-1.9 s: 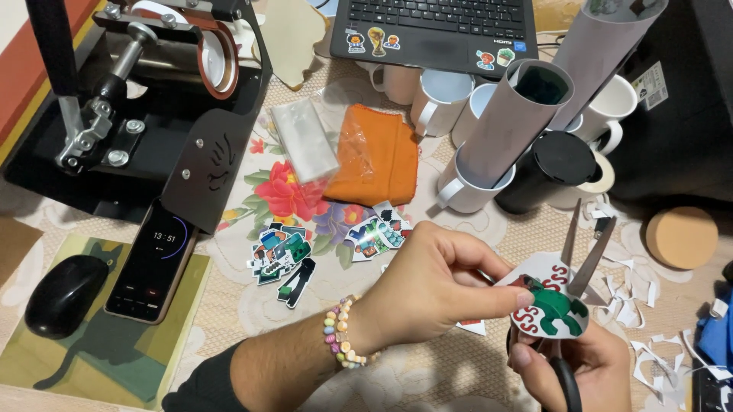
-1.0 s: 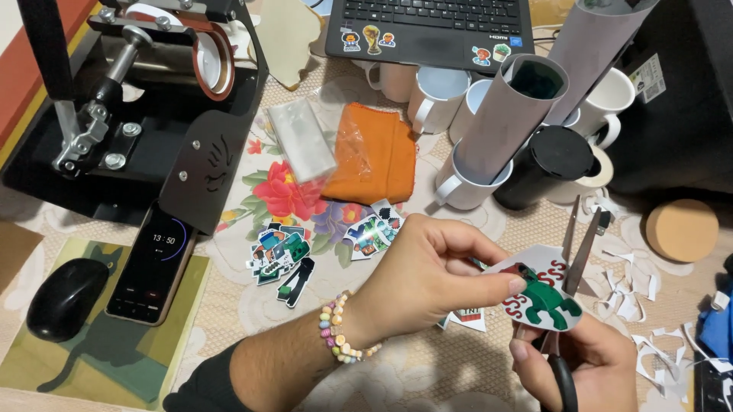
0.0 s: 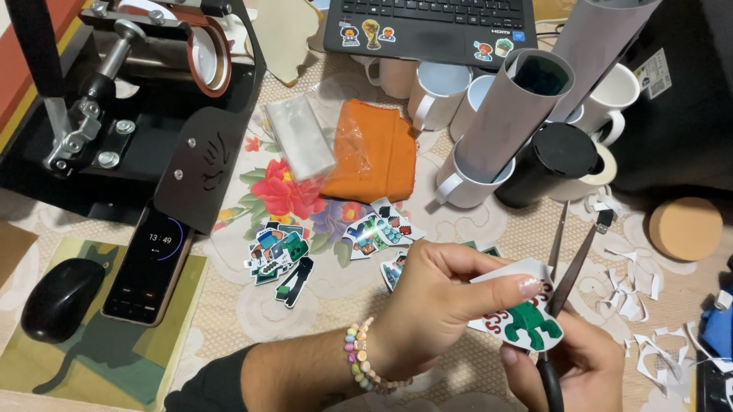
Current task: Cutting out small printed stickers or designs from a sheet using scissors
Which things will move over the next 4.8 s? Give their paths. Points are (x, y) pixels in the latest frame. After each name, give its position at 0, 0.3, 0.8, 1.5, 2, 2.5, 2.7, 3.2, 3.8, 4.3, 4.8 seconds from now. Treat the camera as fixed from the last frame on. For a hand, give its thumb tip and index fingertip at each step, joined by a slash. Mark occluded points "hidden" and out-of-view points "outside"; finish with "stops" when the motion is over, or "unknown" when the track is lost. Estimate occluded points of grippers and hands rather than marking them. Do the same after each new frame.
black-handled scissors: (549, 320) (550, 324) (556, 332) (552, 331) (540, 308) (544, 309) (547, 309) (550, 313) (550, 327) (548, 334) (541, 338)
green creeper SSS sticker: (522, 309) (522, 309) (515, 314) (504, 294) (517, 263) (523, 267) (524, 266) (526, 265) (513, 273) (510, 281) (515, 289)
left hand: (535, 287)/(533, 287) (537, 289)/(530, 289) (536, 293)/(528, 291) (541, 306)/(516, 309) (534, 279)/(506, 323) (539, 287)/(507, 325) (540, 286)/(514, 320) (537, 286)/(472, 303) (520, 301)/(428, 279) (515, 308)/(421, 270) (516, 313)/(489, 319)
right hand: (503, 346)/(511, 335) (507, 346)/(511, 317) (517, 358)/(518, 334) (511, 351)/(524, 361) (494, 335)/(506, 333) (503, 335)/(513, 330) (503, 334)/(514, 335) (508, 340)/(522, 338) (519, 363)/(529, 361) (530, 375)/(532, 373) (521, 372)/(531, 375)

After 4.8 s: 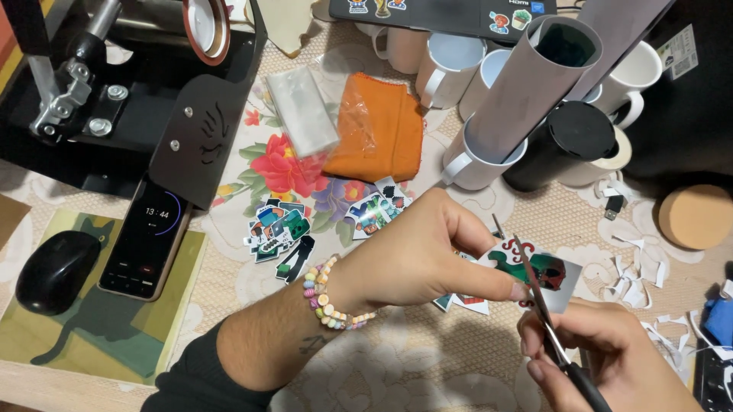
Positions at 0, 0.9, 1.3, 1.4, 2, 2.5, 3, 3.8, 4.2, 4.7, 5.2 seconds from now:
black-handled scissors: (546, 322) (554, 311) (551, 309) (557, 307) (559, 303) (566, 294) (562, 298) (567, 303) (566, 308) (566, 318) (561, 323)
green creeper SSS sticker: (528, 270) (541, 268) (536, 265) (537, 269) (537, 275) (557, 268) (559, 271) (563, 282) (549, 278) (524, 285) (506, 292)
left hand: (528, 295)/(499, 301) (544, 294)/(473, 296) (533, 248)/(529, 250) (534, 258)/(525, 256) (534, 258)/(530, 256) (541, 259)/(532, 257) (541, 260)/(535, 263) (545, 269)/(541, 271) (540, 263)/(532, 264) (522, 271)/(509, 271) (512, 282)/(500, 276)
right hand: (525, 355)/(534, 358) (521, 347)/(534, 354) (517, 342)/(526, 345) (524, 344)/(534, 343) (523, 341)/(533, 343) (523, 329)/(532, 325) (515, 316)/(521, 309) (520, 314)/(530, 287) (522, 330)/(531, 321) (530, 345)/(535, 343) (535, 358)/(541, 363)

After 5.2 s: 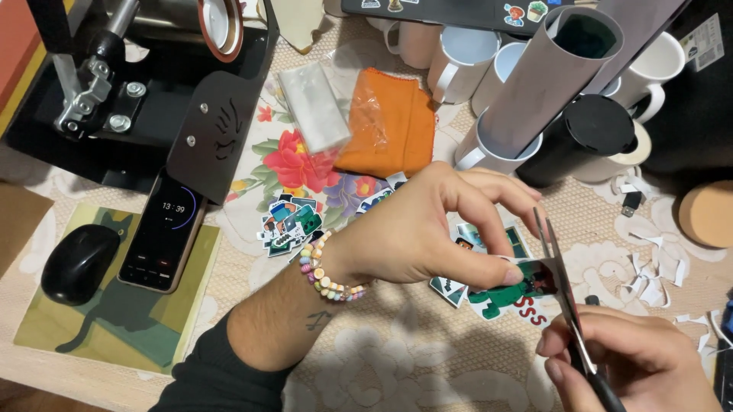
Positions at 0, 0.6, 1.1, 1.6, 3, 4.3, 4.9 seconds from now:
black-handled scissors: (572, 320) (564, 295) (565, 296) (570, 299) (596, 320) (562, 278) (526, 298)
green creeper SSS sticker: (515, 287) (533, 253) (529, 253) (531, 252) (534, 273) (374, 257) (294, 230)
left hand: (521, 278)/(509, 272) (559, 262)/(554, 276) (559, 263)/(550, 276) (559, 265)/(563, 253) (564, 293)/(554, 295) (357, 252)/(359, 260) (260, 220)/(258, 209)
right hand: (545, 356)/(550, 360) (519, 312)/(531, 313) (522, 313)/(533, 316) (525, 320)/(536, 317) (560, 348)/(569, 351) (525, 296)/(529, 293) (492, 318)/(499, 314)

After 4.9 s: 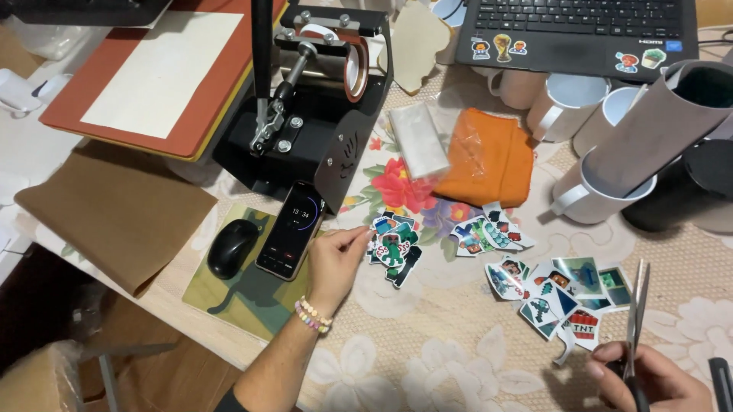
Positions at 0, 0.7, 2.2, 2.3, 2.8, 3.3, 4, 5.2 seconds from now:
black-handled scissors: (631, 349) (475, 330) (481, 326) (478, 323) (480, 329) (521, 362) (624, 384) (628, 363)
pixel sword sticker: (546, 308) (546, 308) (546, 308) (546, 308) (546, 308) (546, 308) (546, 308) (563, 293)
white paper offcut strip: (565, 343) (570, 359) outside outside hidden hidden hidden hidden
left hand: (371, 235)/(369, 226) (477, 295)/(478, 315) (491, 299)/(494, 316) (486, 298)/(487, 314) (488, 304)/(490, 317) (539, 327)/(539, 345) (532, 283)/(540, 278) (563, 282)/(566, 279)
right hand: (589, 364)/(597, 361) (579, 365)/(579, 354) outside outside outside outside/(510, 369) (577, 399)/(605, 369) (579, 365)/(603, 359)

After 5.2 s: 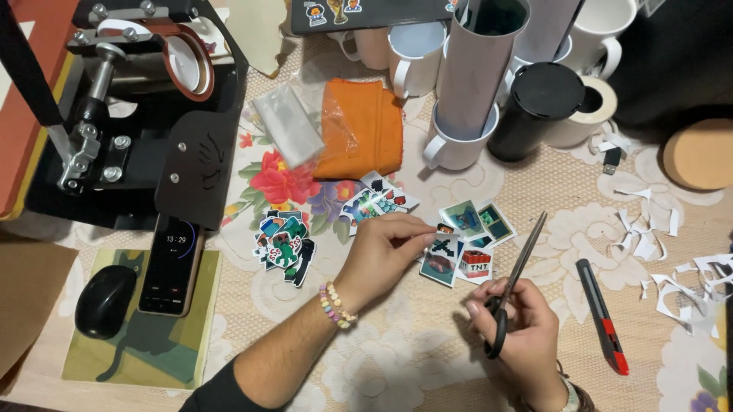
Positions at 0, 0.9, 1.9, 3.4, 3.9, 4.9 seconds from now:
black-handled scissors: (507, 293) (497, 238) (494, 309) (487, 305) (491, 309) (482, 317)
pixel sword sticker: (442, 245) (454, 280) (469, 265) (466, 261) (466, 260) (458, 262)
left hand: (434, 237)/(437, 232) (460, 292)/(453, 297) (469, 271)/(454, 283) (469, 268)/(448, 288) (471, 270)/(452, 294) (457, 272)/(428, 285)
right hand: (469, 308)/(488, 295) (457, 271)/(473, 246) (451, 344)/(468, 339) (446, 328)/(463, 340) (449, 330)/(468, 339) (446, 346)/(469, 350)

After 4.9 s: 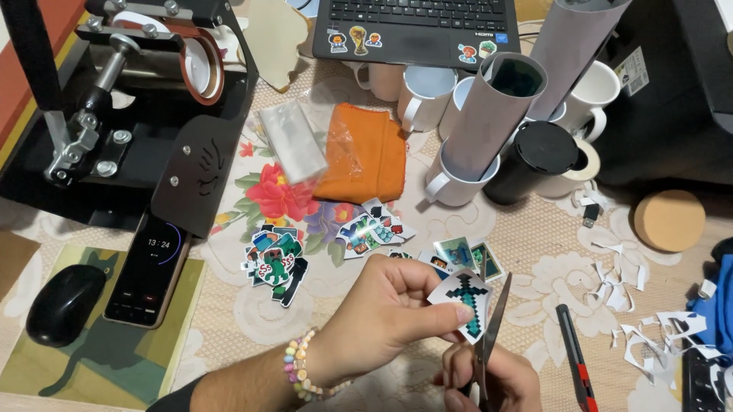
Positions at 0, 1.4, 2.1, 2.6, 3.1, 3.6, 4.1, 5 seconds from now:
black-handled scissors: (480, 357) (474, 348) (470, 336) (463, 337) (463, 341) (465, 341) (471, 341) (486, 329)
pixel sword sticker: (464, 302) (458, 307) (449, 305) (439, 309) (439, 316) (441, 321) (455, 320) (475, 315)
left hand: (468, 313)/(439, 323) (465, 319)/(440, 327) (457, 319)/(442, 332) (447, 286)/(435, 292) (444, 289)/(442, 292) (444, 296)/(443, 296) (451, 299)/(445, 301) (464, 300)/(446, 315)
right hand: (445, 385)/(465, 390) (439, 381)/(465, 388) (437, 367)/(454, 372) (432, 364)/(452, 369) (434, 367)/(443, 365) (436, 367)/(435, 352) (440, 368)/(452, 371) (449, 352)/(462, 360)

